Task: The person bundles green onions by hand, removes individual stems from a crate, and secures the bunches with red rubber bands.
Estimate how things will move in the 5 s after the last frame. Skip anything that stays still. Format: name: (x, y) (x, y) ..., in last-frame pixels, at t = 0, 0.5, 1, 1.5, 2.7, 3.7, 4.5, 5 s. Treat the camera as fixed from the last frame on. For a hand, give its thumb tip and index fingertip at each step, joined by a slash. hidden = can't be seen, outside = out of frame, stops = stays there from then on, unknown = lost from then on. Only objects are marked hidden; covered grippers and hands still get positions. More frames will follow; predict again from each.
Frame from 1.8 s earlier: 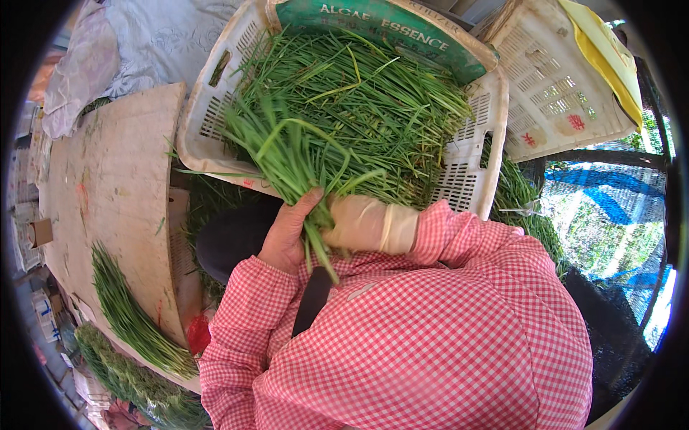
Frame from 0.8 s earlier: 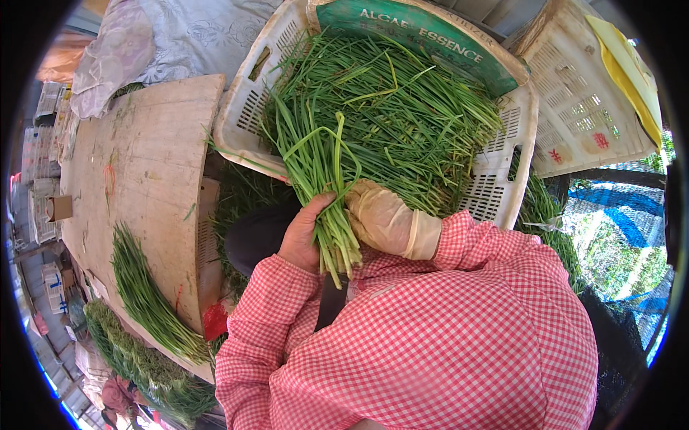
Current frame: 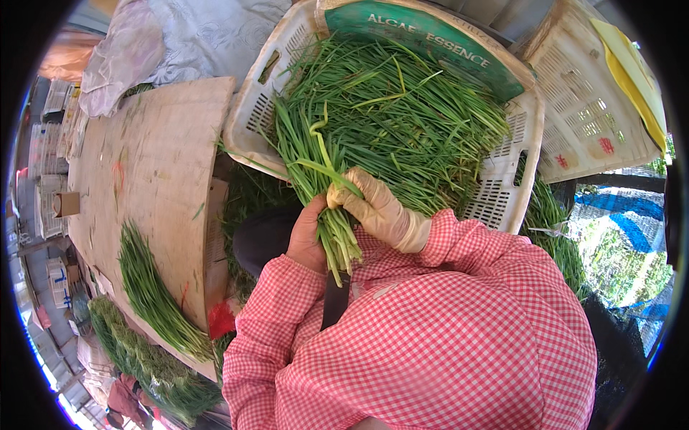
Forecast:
bunch of green onions: (317, 177) (285, 169) (166, 183) (178, 201) (154, 215) (169, 213) (175, 221) (170, 245)
handful of loose green onions: hidden hidden hidden hidden (387, 141) (384, 106) (357, 102) hidden
left hand: (326, 192)/(339, 188) (302, 198)/(307, 193) (163, 196)/(173, 188) (183, 219)/(192, 215) (146, 236)/(153, 227) (178, 240)/(185, 234) (192, 242)/(208, 236) (227, 280)/(217, 257)
right hand: (338, 195)/(338, 198) (317, 244)/(306, 247) (226, 339)/(228, 333) (299, 202)/(286, 165) (418, 170)/(427, 164) (432, 134)/(428, 147) (387, 157)/(381, 135) (197, 261)/(199, 256)

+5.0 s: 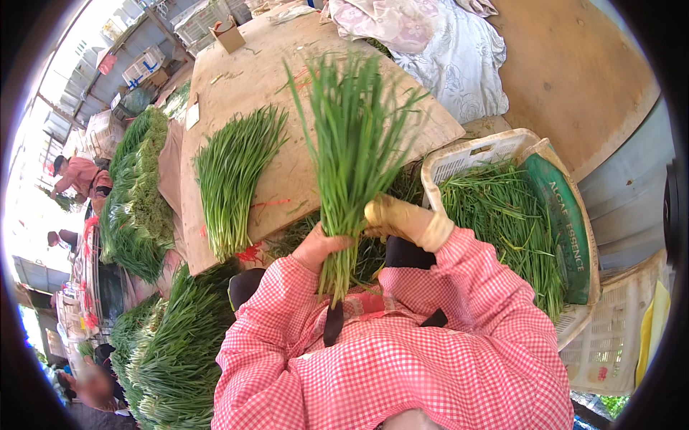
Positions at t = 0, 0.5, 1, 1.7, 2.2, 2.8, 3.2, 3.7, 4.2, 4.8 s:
bunch of green onions: (347, 172) (338, 144) (285, 100) (226, 180) (238, 243) (242, 261) (246, 264) (254, 261) (247, 257) (243, 258)
left hand: (353, 239)/(356, 218) (357, 229)/(346, 178) (302, 134)/(286, 102) (210, 163)/(216, 163) (187, 240)/(190, 234) (191, 255)/(190, 241) (193, 258)/(193, 241) (203, 252)/(205, 240) (205, 250)/(206, 244) (199, 255)/(199, 246)
right hand: (373, 208)/(357, 204) (320, 164)/(324, 156) (263, 121)/(269, 98) (310, 189)/(312, 129) (414, 209)/(399, 219) (314, 275)/(313, 276) (361, 219)/(360, 226) (320, 244)/(315, 245) (313, 257)/(310, 265) (389, 220)/(369, 225)

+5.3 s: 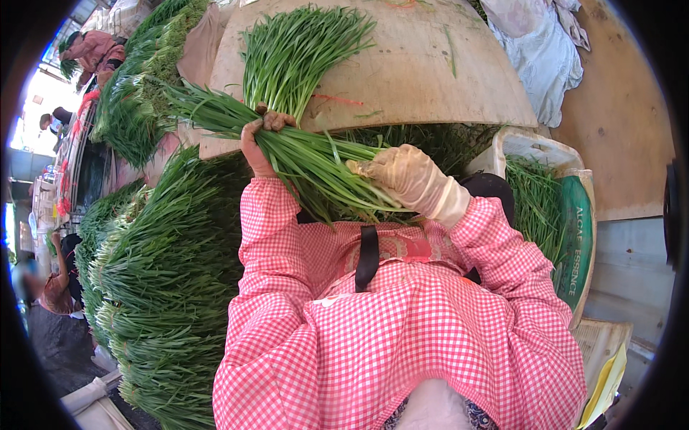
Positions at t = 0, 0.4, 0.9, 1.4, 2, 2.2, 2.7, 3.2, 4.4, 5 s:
bunch of green onions: (293, 150) (291, 145) (289, 148) (298, 155) (288, 163) (292, 163) (289, 158) (291, 158) (282, 147) (281, 142)
left hand: (257, 120)/(260, 108) (236, 127)/(244, 125) (235, 128)/(240, 127) (232, 133)/(237, 124) (226, 136)/(234, 115) (231, 133)/(242, 113) (228, 132)/(233, 122) (232, 131)/(238, 116) (216, 144)/(224, 143) (221, 152)/(235, 141)
right hand: (374, 179)/(357, 160) (438, 171)/(431, 166) (374, 167)/(374, 175) (427, 176)/(419, 186) (427, 148)/(421, 141) (382, 157)/(385, 151) (425, 165)/(418, 142) (413, 153)/(398, 154) (429, 182)/(422, 162) (421, 140)/(407, 147)

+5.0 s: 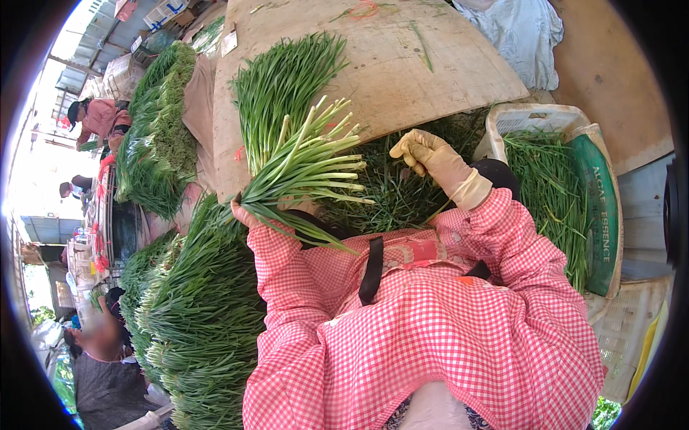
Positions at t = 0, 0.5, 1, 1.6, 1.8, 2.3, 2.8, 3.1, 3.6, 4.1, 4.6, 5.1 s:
bunch of green onions: (291, 174) (299, 169) (304, 172) (286, 166) (285, 152) (339, 59) (400, 100) (378, 130) (391, 127) (390, 133) (396, 130) (400, 132)
left hand: (239, 193)/(249, 182) (240, 188)/(258, 167) (241, 187)/(260, 170) (222, 155)/(226, 151) (246, 130)/(247, 121) (382, 87)/(372, 82) (346, 128)/(345, 119) (388, 171)/(410, 173) (400, 175)/(401, 167) (399, 185)/(411, 184) (412, 189)/(416, 178) (417, 196)/(418, 185)
right hand: (403, 147)/(395, 157) (388, 161)/(379, 161) (368, 182)/(355, 168) (432, 151)/(421, 116) (422, 170)/(423, 168) (374, 176)/(386, 111) (391, 132)/(384, 135) (389, 124)/(387, 140) (410, 157)/(398, 163) (407, 166)/(400, 160) (400, 169)/(402, 163) (414, 148)/(415, 141)

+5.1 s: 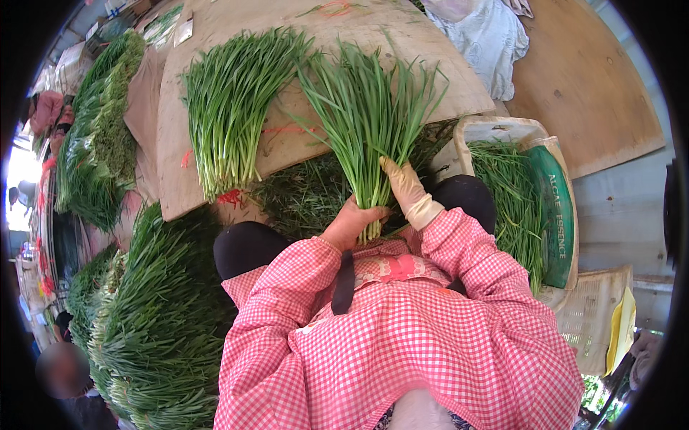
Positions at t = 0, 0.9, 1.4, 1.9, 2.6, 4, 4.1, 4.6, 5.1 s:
left hand: (385, 208)/(385, 197) (380, 209)/(378, 195) (381, 209)/(380, 197) (385, 213)/(381, 194) (378, 192)/(379, 186) (355, 170)/(382, 175) (355, 169)/(381, 175) (362, 170)/(383, 176) (373, 174)/(387, 179)
right hand: (381, 158)/(380, 150) (368, 149)/(368, 105) (423, 90)/(430, 86) (367, 146)/(372, 140) (575, 79)/(553, 71) (384, 163)/(372, 169) (386, 162)/(372, 169) (378, 201)/(379, 180) (371, 241)/(374, 242)

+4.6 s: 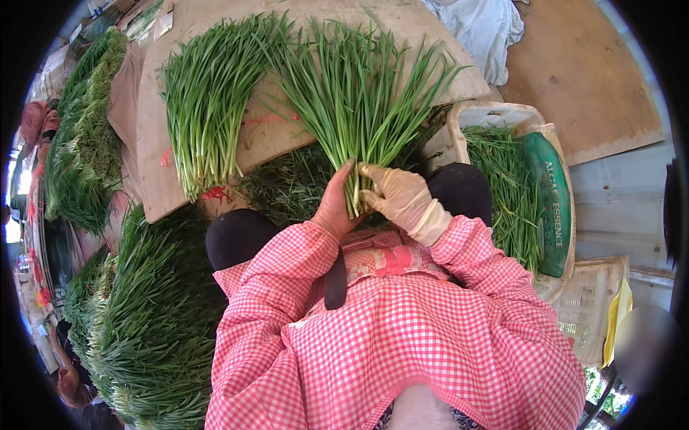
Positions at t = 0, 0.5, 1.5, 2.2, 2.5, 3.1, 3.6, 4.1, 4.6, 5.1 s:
bunch of green onions: (358, 118) (360, 121) (352, 111) (388, 115) (363, 115) (366, 121) (347, 121) (346, 113) (350, 122) (344, 123)
left hand: (349, 161)/(372, 166) (361, 164)/(375, 169) (370, 168)/(368, 161) (372, 190)/(346, 152) (369, 188)/(372, 181) (356, 197)/(361, 189) (354, 186)/(356, 182) (366, 182)/(362, 171) (369, 184)/(364, 169) (360, 181)/(363, 174)
right hand: (366, 193)/(367, 171) (360, 237)/(364, 237) (383, 234)/(380, 219) (359, 171)/(354, 163) (356, 170)/(348, 166) (405, 110)/(391, 103) (566, 38)/(551, 16) (367, 169)/(366, 158) (409, 114)/(415, 116) (422, 126)/(423, 111)

